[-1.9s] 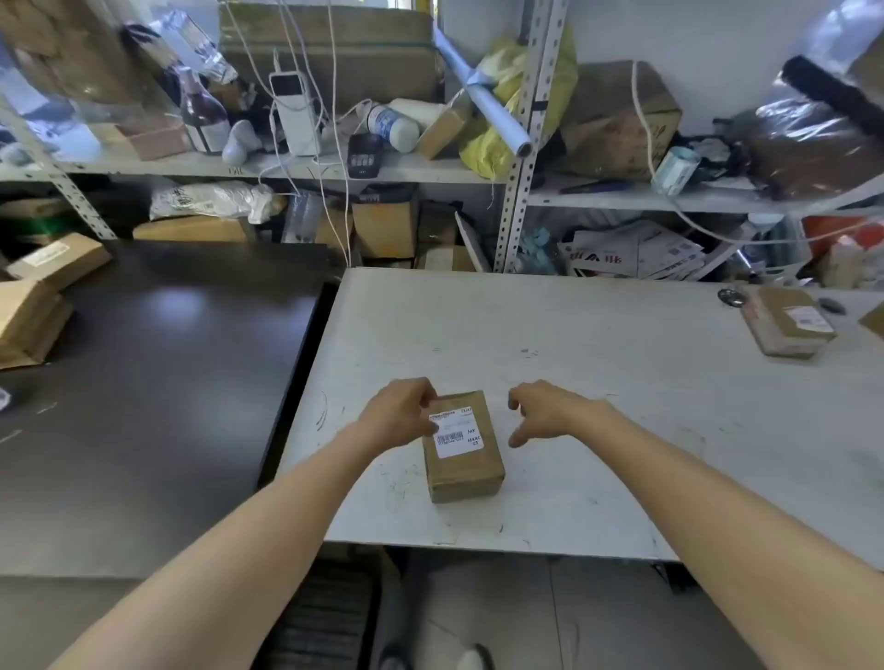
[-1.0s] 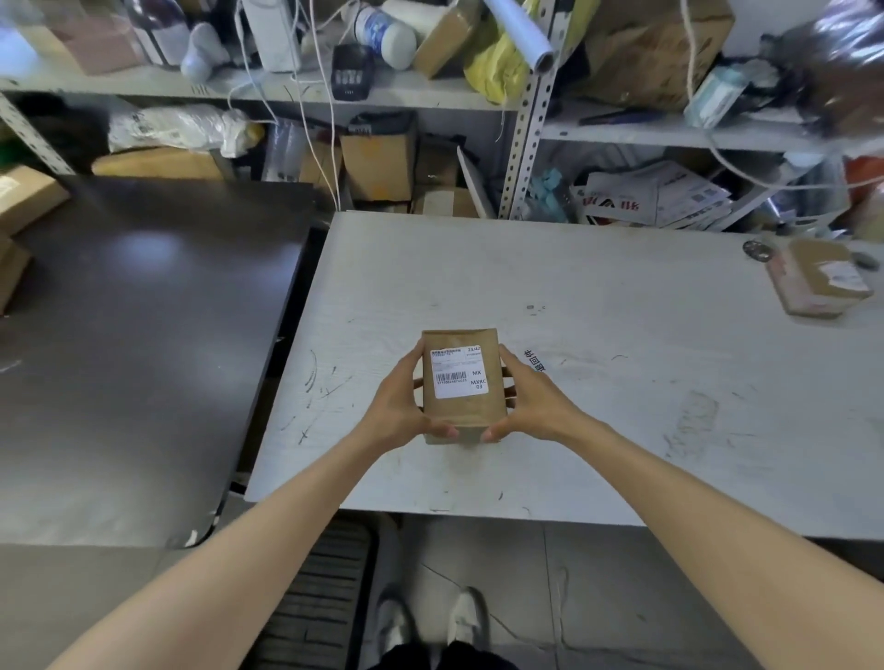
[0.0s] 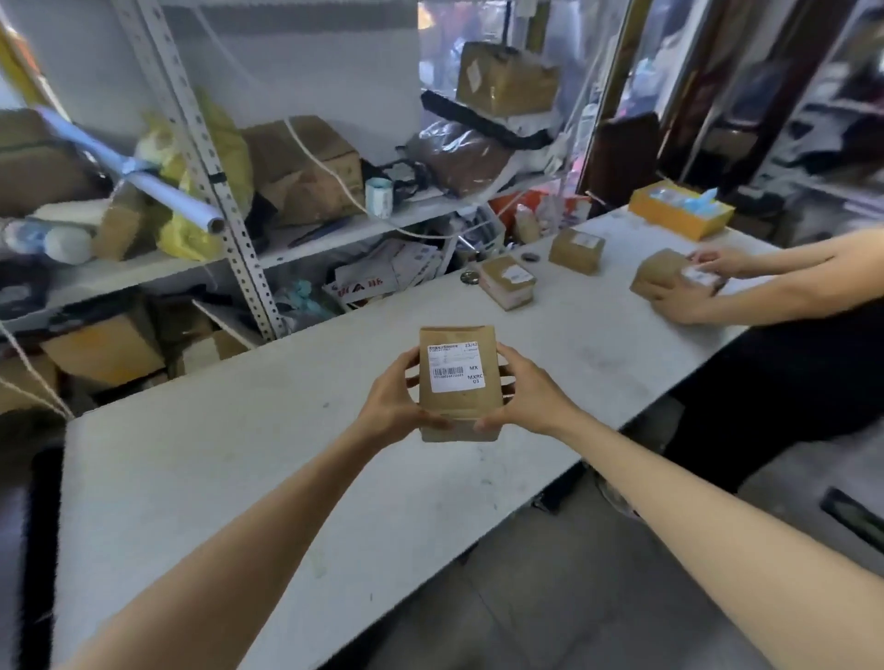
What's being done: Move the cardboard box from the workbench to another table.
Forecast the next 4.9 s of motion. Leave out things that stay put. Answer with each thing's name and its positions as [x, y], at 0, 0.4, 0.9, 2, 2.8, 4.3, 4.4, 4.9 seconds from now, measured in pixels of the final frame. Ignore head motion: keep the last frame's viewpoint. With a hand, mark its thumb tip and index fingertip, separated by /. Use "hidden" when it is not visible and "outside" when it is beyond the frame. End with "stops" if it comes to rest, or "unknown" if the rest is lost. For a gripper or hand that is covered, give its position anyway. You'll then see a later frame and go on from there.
small brown cardboard box: [460, 381] [679, 454] outside hidden hidden hidden hidden hidden
white barcode label: [454, 366] [681, 435] outside hidden hidden hidden hidden hidden
left hand: [458, 423]/[431, 351] [651, 494]/[658, 404] outside unknown
right hand: [475, 430]/[483, 346] [656, 509]/[721, 434] unknown

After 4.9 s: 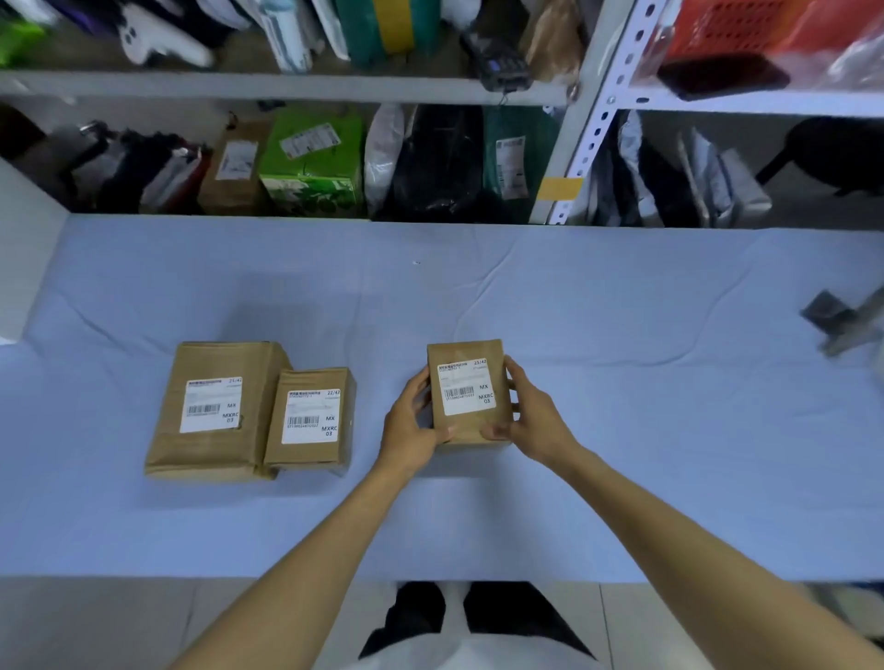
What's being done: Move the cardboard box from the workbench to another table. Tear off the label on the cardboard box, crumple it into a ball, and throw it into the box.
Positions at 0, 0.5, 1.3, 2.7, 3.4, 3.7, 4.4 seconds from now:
left hand: [454, 436]/[432, 369] [455, 435]/[429, 370] [451, 432]/[443, 370] [436, 363]/[437, 367] [458, 426]/[441, 373] [450, 407]/[433, 366] [445, 372]/[441, 376]

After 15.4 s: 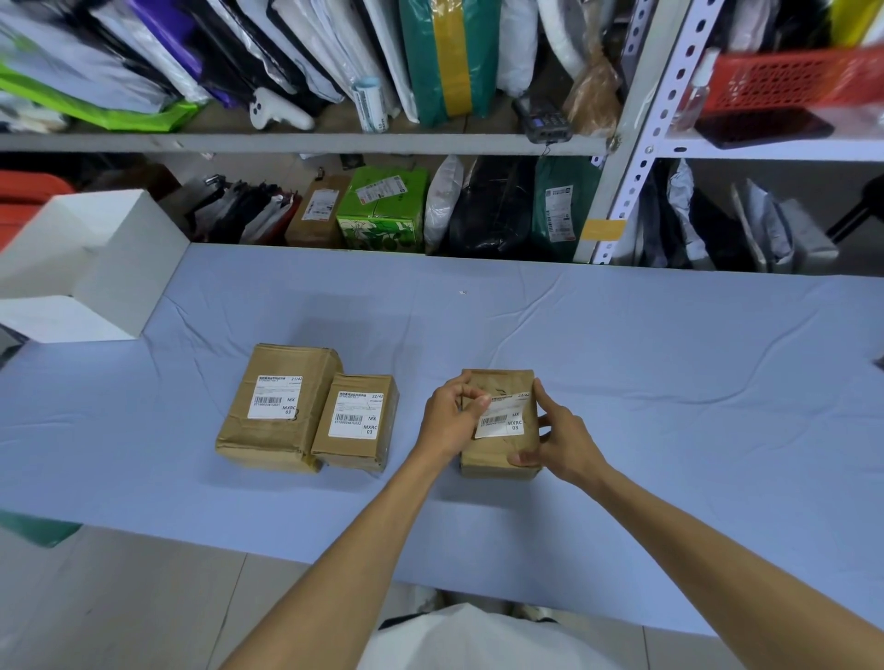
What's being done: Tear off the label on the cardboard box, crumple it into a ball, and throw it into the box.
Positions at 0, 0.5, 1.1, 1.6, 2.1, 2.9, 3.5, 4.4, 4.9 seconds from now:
white barcode label: [501, 416] [503, 415] [504, 416] [505, 415] [505, 415] [503, 408] [439, 342] [453, 365] [439, 361]
left hand: [489, 396]/[489, 401] [489, 395]/[490, 401] [492, 396]/[492, 401] [492, 398]/[493, 402] [490, 397]/[491, 401] [482, 390]/[479, 391] [478, 422]/[442, 360] [467, 437]/[444, 375] [471, 433]/[436, 373]
right hand: [510, 460]/[534, 381] [512, 461]/[535, 381] [512, 459]/[536, 380] [514, 459]/[536, 380] [514, 460]/[535, 381] [516, 461]/[532, 380] [505, 462]/[543, 379] [490, 421]/[530, 376] [504, 415]/[517, 377]

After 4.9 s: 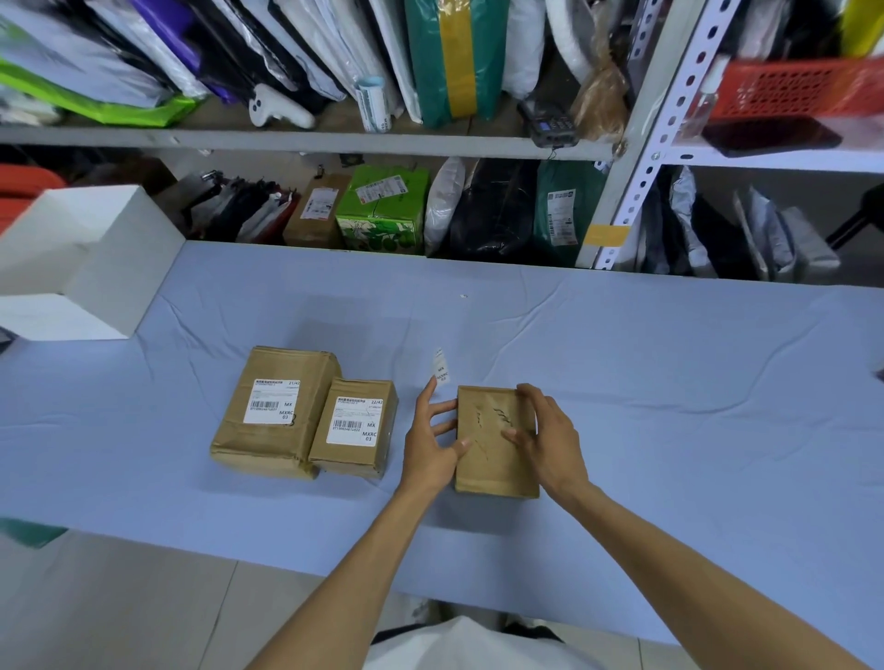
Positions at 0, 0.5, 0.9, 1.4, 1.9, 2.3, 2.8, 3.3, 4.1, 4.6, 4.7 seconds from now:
white barcode label: [441, 367] [441, 369] [446, 372] [449, 381] [457, 370] [471, 385] [484, 389] [490, 389] [492, 373] [496, 385] [499, 386]
left hand: [472, 442]/[437, 380] [474, 447]/[436, 382] [487, 451]/[445, 385] [474, 447]/[442, 386] [449, 397]/[444, 372] [452, 382]/[448, 360] [473, 398]/[457, 371] [482, 393]/[468, 369] [477, 389]/[474, 396] [501, 388]/[480, 377] [502, 385]/[479, 362]
right hand: [506, 424]/[519, 385] [503, 417]/[513, 396] [469, 449]/[520, 406] [534, 415]/[518, 389] [529, 395]/[527, 376] [485, 398]/[480, 358] [507, 404]/[498, 397] [511, 397]/[505, 387] [499, 390]/[505, 370] [521, 385]/[510, 391] [523, 387]/[512, 393]

